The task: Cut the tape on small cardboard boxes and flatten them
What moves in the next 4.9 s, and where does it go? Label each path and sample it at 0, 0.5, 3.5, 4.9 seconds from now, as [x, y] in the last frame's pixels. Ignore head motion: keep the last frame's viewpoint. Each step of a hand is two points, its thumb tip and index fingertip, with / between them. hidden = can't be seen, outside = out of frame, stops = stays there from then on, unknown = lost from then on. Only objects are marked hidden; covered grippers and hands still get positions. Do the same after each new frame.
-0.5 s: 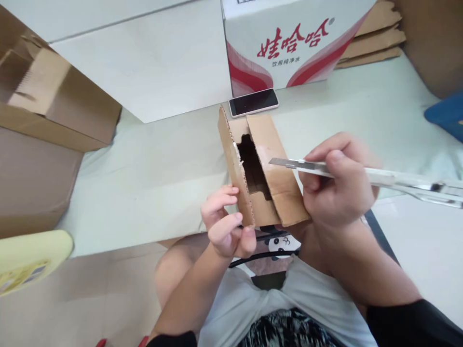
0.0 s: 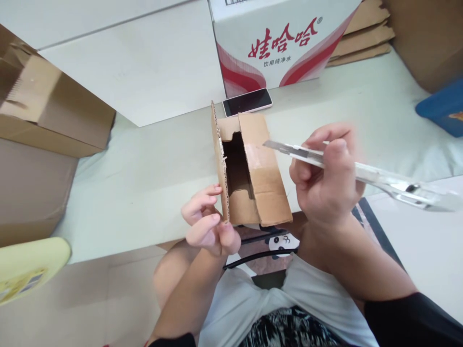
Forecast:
small brown cardboard box: [250, 169] [245, 158] [216, 204] [213, 201]
white utility knife: [365, 174] [280, 217] [308, 200] [305, 201]
left hand: [219, 225]/[213, 224] [217, 222]/[212, 220] [118, 215]/[142, 223] [118, 210]/[145, 227]
right hand: [331, 132]/[301, 149] [238, 229]/[232, 207] [264, 217]/[267, 181] [268, 229]/[265, 182]

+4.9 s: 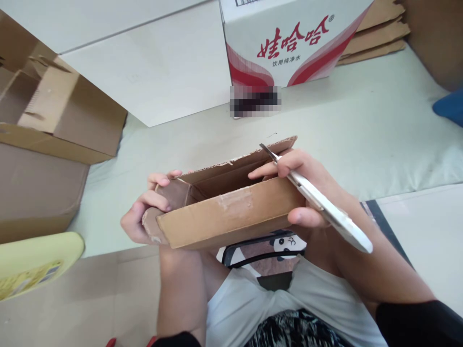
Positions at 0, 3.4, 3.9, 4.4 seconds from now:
small brown cardboard box: [224, 200] [233, 167] [235, 164] [230, 162]
white utility knife: [320, 200] [317, 164] [307, 168] [306, 169]
left hand: [134, 206]/[158, 223] [159, 171]/[172, 160] [212, 185]/[176, 152] unknown
right hand: [282, 228]/[276, 182] [284, 154]/[285, 138] [284, 156]/[283, 140] [284, 161]/[276, 144]

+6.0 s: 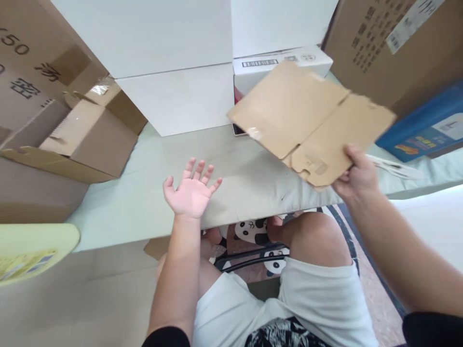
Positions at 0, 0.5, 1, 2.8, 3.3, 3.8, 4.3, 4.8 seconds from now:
small brown cardboard box: [307, 123] [322, 109] [332, 101] stops
small brown cardboard box: [80, 143] [80, 143] [80, 143] [152, 168] [219, 191] [220, 193] [224, 185] [204, 201]
white utility knife: [391, 167] hidden hidden [168, 187] [265, 225] [293, 196] [275, 190] [262, 205]
left hand: [168, 173]/[192, 161] [198, 169]/[223, 171] [213, 176]/[235, 179] outside/[47, 257] [167, 165]/[164, 165] [190, 155]/[166, 143] [186, 159]/[162, 149] [164, 176]/[159, 163]

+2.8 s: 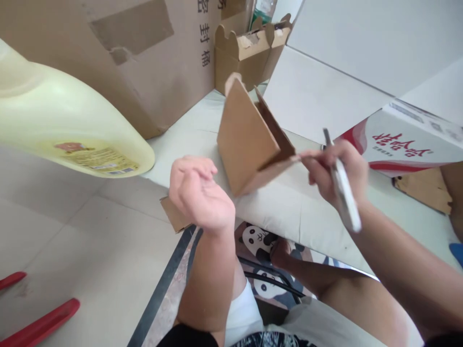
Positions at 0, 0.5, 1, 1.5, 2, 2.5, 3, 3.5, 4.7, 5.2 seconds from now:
small brown cardboard box: [253, 140] [368, 200] [402, 195] [387, 196] [355, 204] [360, 200] [292, 193] [354, 168] [394, 212] [405, 208]
white utility knife: [342, 185] [436, 288] [415, 261] [396, 243] [386, 252] [393, 254] [351, 225] [388, 232] outside [422, 244]
left hand: [192, 166]/[211, 181] [331, 159]/[304, 152] [372, 166]/[345, 138] [373, 169]/[335, 140] [326, 168]/[305, 148] [320, 178]/[315, 164] [292, 162]/[285, 152] [308, 159]/[295, 178] [364, 216]/[363, 203] [367, 223]/[371, 206]
right hand: [299, 161]/[322, 168] [382, 246]/[404, 270] [376, 237]/[396, 251] [362, 221]/[385, 227] [353, 236]/[381, 238] [357, 235]/[379, 240] [338, 209]/[339, 210] [366, 220]/[384, 216] outside/[444, 214] [387, 205]/[381, 205]

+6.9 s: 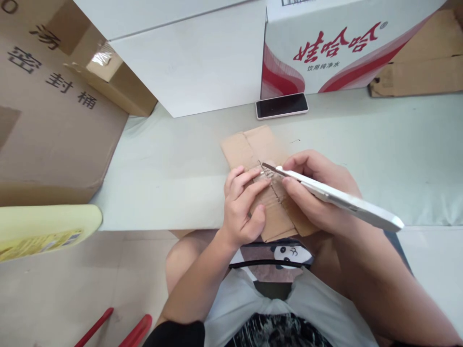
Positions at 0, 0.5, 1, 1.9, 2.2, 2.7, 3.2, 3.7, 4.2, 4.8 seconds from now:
white utility knife: [334, 197] [327, 197] [331, 199] [326, 199] [325, 199] [325, 199] [328, 201] [335, 202] [333, 201] [327, 201]

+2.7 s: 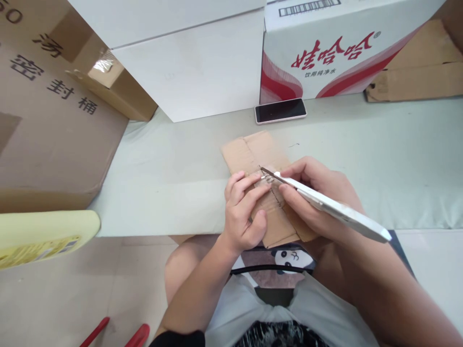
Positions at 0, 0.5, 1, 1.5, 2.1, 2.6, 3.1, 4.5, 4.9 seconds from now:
white utility knife: [327, 204] [330, 205] [337, 207] [335, 205] [329, 206] [322, 207] [323, 204] [376, 220] [378, 217]
right hand: [279, 187]/[282, 183] [280, 187]/[283, 183] [282, 187]/[288, 187] [283, 186]/[289, 185] [282, 187]/[284, 184] [278, 186]/[278, 183] [275, 186]/[279, 183] [299, 205]/[308, 212] [299, 203]/[309, 212]

